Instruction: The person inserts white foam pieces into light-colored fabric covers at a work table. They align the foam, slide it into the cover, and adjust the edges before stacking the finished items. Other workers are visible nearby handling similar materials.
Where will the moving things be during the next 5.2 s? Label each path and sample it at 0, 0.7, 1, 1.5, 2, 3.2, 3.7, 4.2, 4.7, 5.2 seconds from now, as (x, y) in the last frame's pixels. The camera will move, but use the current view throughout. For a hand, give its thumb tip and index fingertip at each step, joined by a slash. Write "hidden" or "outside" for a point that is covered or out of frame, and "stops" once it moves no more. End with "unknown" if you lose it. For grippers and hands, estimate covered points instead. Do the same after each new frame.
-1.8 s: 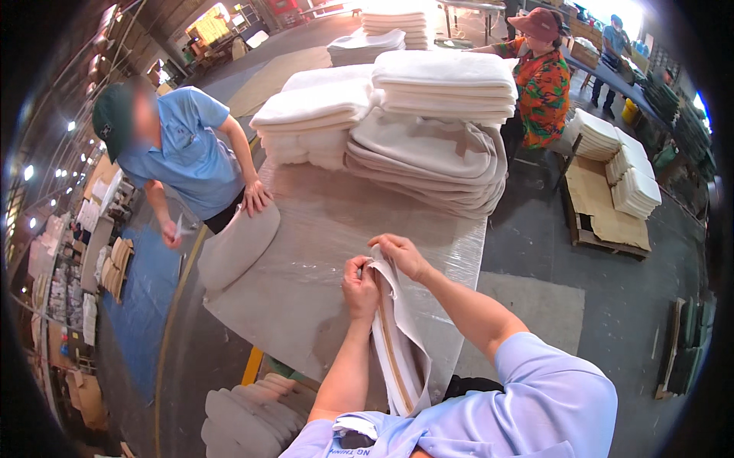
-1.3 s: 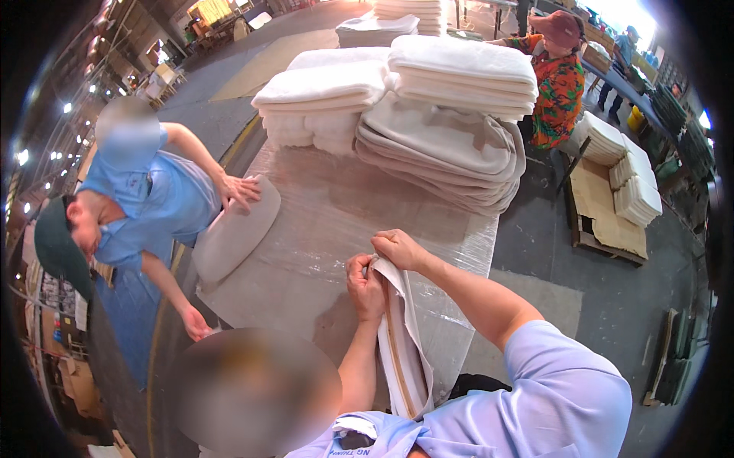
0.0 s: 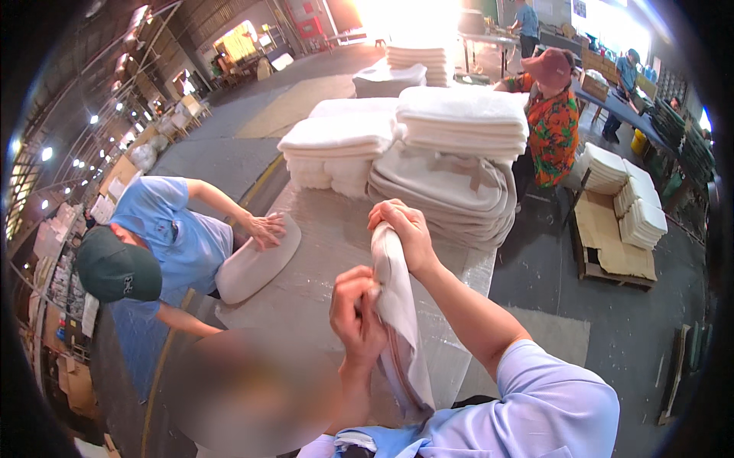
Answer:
light gray fabric-covered cushion: (399, 315) (400, 341) (412, 338) (415, 342) (421, 352) (408, 344) (370, 398) (365, 411) (391, 390) (426, 350)
left hand: (377, 284)/(377, 284) (417, 344)/(356, 305) (426, 368)/(387, 335) (430, 373)/(391, 337) (444, 374)/(403, 332) (408, 391)/(384, 362) outside/(331, 436) outside/(285, 457) (333, 444)/(329, 433) (372, 408)/(387, 406)
right hand: (388, 209)/(377, 229) (379, 258)/(381, 263) (409, 249)/(400, 283) (453, 250)/(412, 264) (419, 319)/(429, 312) (420, 250)/(400, 290) (418, 324)/(419, 332) (428, 338)/(425, 350) (429, 301)/(412, 317) (424, 288)/(416, 266)

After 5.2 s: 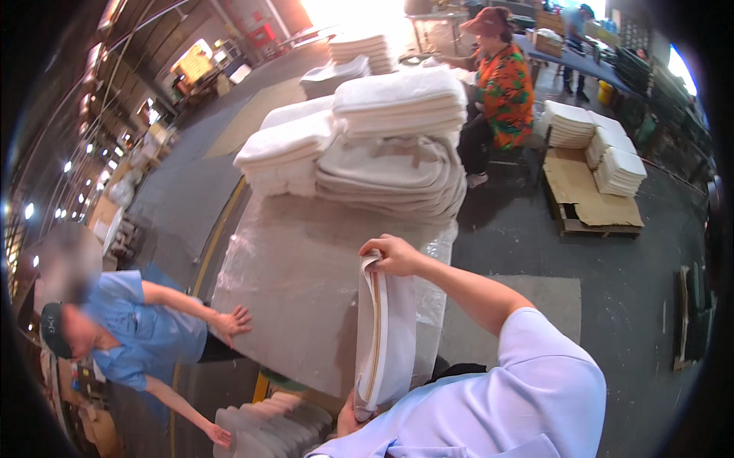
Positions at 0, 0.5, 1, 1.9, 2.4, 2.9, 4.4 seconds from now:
light gray fabric-covered cushion: (384, 332) (379, 324) (382, 316) (352, 315) (334, 328) (332, 332) (390, 307)
left hand: (351, 395)/(364, 391) (352, 389)/(372, 388) (382, 391)/(370, 382) (355, 388)/(355, 391) (329, 375)/(329, 371) (322, 370)/(333, 366) (412, 320)/(389, 306)
right hand: (366, 275)/(356, 256) (355, 253)/(360, 244) (360, 245)/(367, 243) (363, 253)/(367, 271) (402, 347)/(402, 350) (464, 373)/(462, 374) (414, 304)/(395, 288)

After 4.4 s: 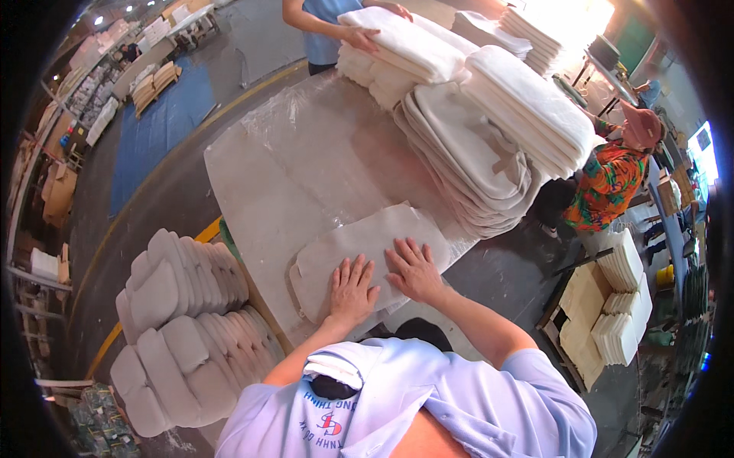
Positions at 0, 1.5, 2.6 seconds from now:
light gray fabric-covered cushion: (369, 261) (373, 260) (359, 277)
left hand: (377, 288)/(369, 260) (293, 257)/(291, 259) (340, 277)/(328, 251)
right hand: (390, 277)/(388, 250) (430, 206)/(430, 211) (375, 246)/(382, 219)

